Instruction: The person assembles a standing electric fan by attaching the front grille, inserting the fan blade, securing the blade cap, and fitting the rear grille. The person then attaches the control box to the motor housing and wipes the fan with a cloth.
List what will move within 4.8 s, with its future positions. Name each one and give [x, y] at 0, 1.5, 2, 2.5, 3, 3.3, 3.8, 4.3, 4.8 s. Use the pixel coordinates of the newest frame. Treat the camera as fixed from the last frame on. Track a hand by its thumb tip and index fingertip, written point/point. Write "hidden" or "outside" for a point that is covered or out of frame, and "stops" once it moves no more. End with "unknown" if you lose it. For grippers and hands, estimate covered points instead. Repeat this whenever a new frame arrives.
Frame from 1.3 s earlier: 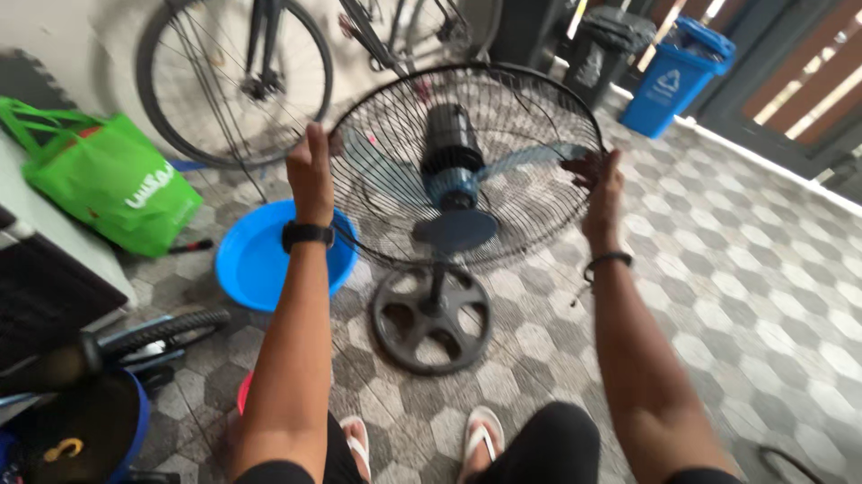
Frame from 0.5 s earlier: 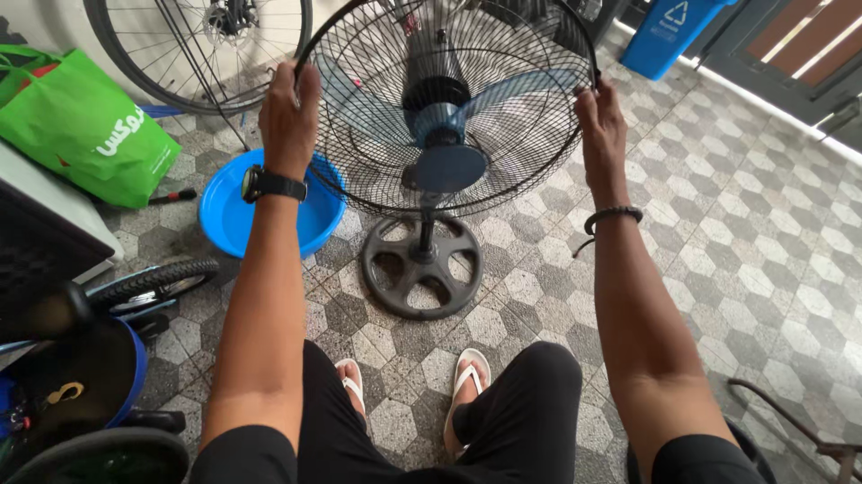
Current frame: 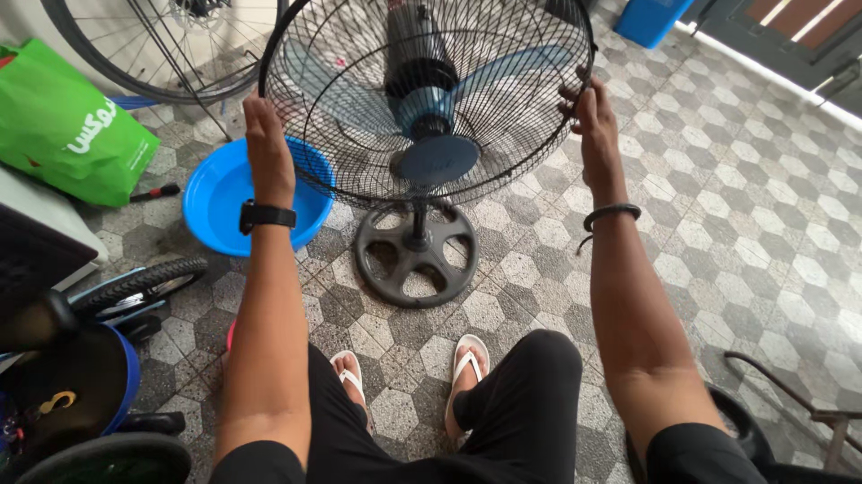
black standing fan: [426, 134] [401, 131] [423, 127] stops
fan control box with dial: hidden [451, 186] [450, 213] [469, 211] [515, 184] [513, 207] [523, 212] [517, 204] [534, 188]
left hand: [261, 100]/[251, 85] [291, 71]/[310, 92] [356, 236]/[356, 230] [451, 231]/[444, 229] [494, 163]/[496, 171] [516, 217]/[498, 207] [518, 227]/[513, 216] [496, 190]/[496, 190] [512, 189]/[514, 175]
right hand: [593, 97]/[585, 78] [430, 339]/[424, 300] [450, 233]/[444, 193] [482, 219]/[491, 218] [553, 185]/[555, 172] [520, 196]/[527, 170] [526, 212]/[529, 181] [554, 209]/[550, 184] [539, 195]/[551, 173]

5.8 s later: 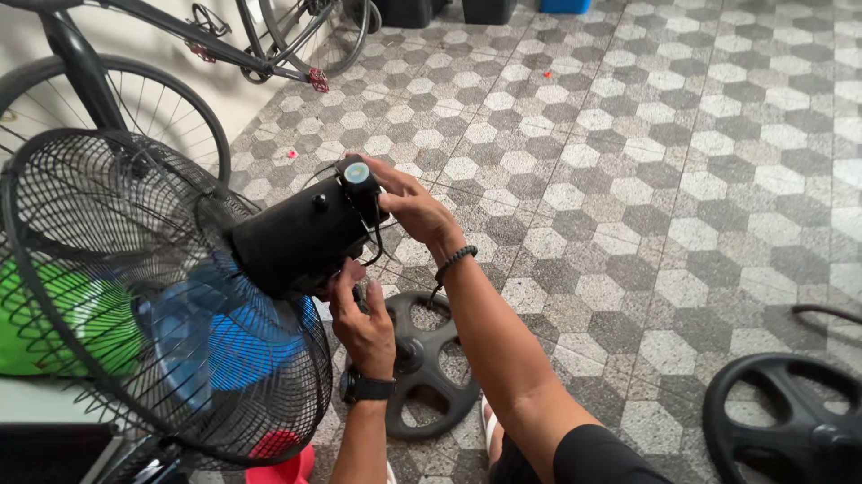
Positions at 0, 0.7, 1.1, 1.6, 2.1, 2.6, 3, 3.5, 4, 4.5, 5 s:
fan control box with dial: [362, 191] [361, 193] [367, 195] [364, 197] [365, 199] [364, 200] [359, 199] [365, 192] [366, 195] [360, 205] [383, 199]
left hand: [374, 279]/[353, 261] [342, 215]/[315, 185] [346, 214]/[319, 187] [348, 219]/[322, 187] [347, 216]/[320, 187] [363, 232]/[311, 179] [361, 232]/[313, 181] [360, 232]/[311, 179] [361, 231]/[312, 180] [363, 230]/[315, 178] [355, 221]/[316, 187]
right hand: [381, 207]/[356, 159] [376, 212]/[356, 161] [381, 210]/[358, 161] [382, 215]/[357, 163] [382, 218]/[361, 168] [380, 216]/[358, 166] [373, 223]/[356, 155] [378, 214]/[360, 151] [376, 220]/[355, 153] [378, 233]/[357, 167] [419, 266]/[413, 220]

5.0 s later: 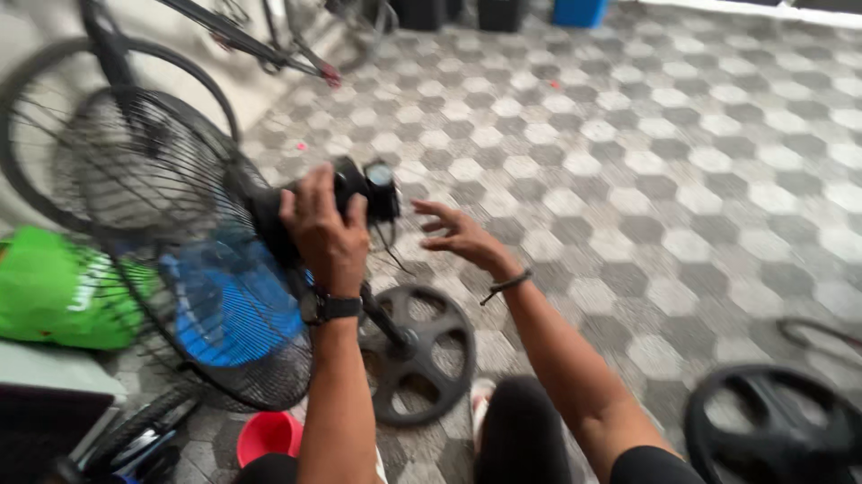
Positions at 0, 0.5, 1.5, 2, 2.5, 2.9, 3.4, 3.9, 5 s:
black standing fan: [256, 249] [287, 253] stops
blue cloth: hidden outside outside [582, 388] [519, 278] [366, 285] [349, 361] [391, 318] [409, 320]
black power cord: [399, 259] [399, 259] [399, 259] [399, 259] [399, 259] [353, 247] [282, 373] [328, 468] [350, 302]
left hand: [360, 193]/[323, 157] [412, 294]/[403, 284] [389, 341]/[381, 334] [393, 299]/[382, 288] [432, 252]/[424, 242] [374, 259]/[385, 262] [387, 246]/[406, 241] [397, 247]/[409, 243] [420, 252]/[420, 254]
right hand: [420, 242]/[416, 199] outside [599, 464]/[608, 456] [608, 451]/[615, 454] [539, 295]/[538, 304] [385, 219]/[400, 219] [423, 286]/[420, 279] [437, 310]/[433, 312] [449, 237]/[443, 239]

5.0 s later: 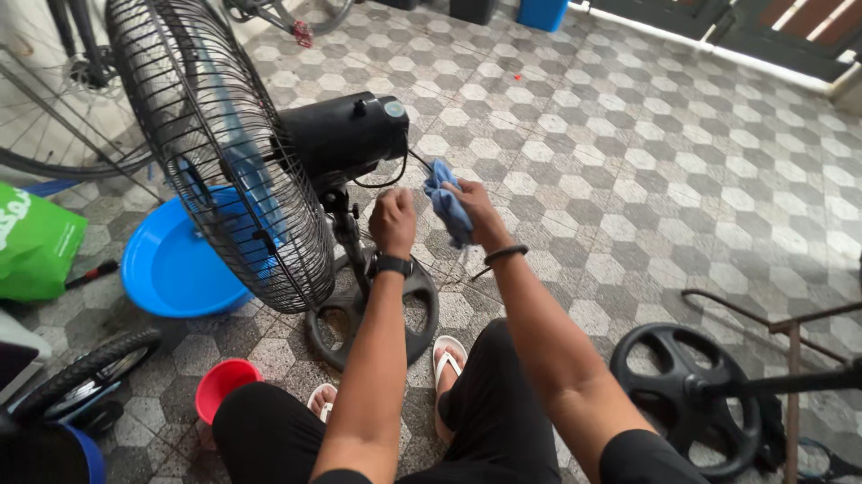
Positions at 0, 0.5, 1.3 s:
blue cloth: [448, 203] [556, 237] [514, 175]
black power cord: [422, 161] [475, 201] [459, 98]
left hand: [413, 198]/[411, 201] [398, 161]/[411, 165] [485, 135]/[506, 156]
right hand: [445, 183]/[437, 187] [550, 222]/[544, 223] [518, 173]/[517, 175]

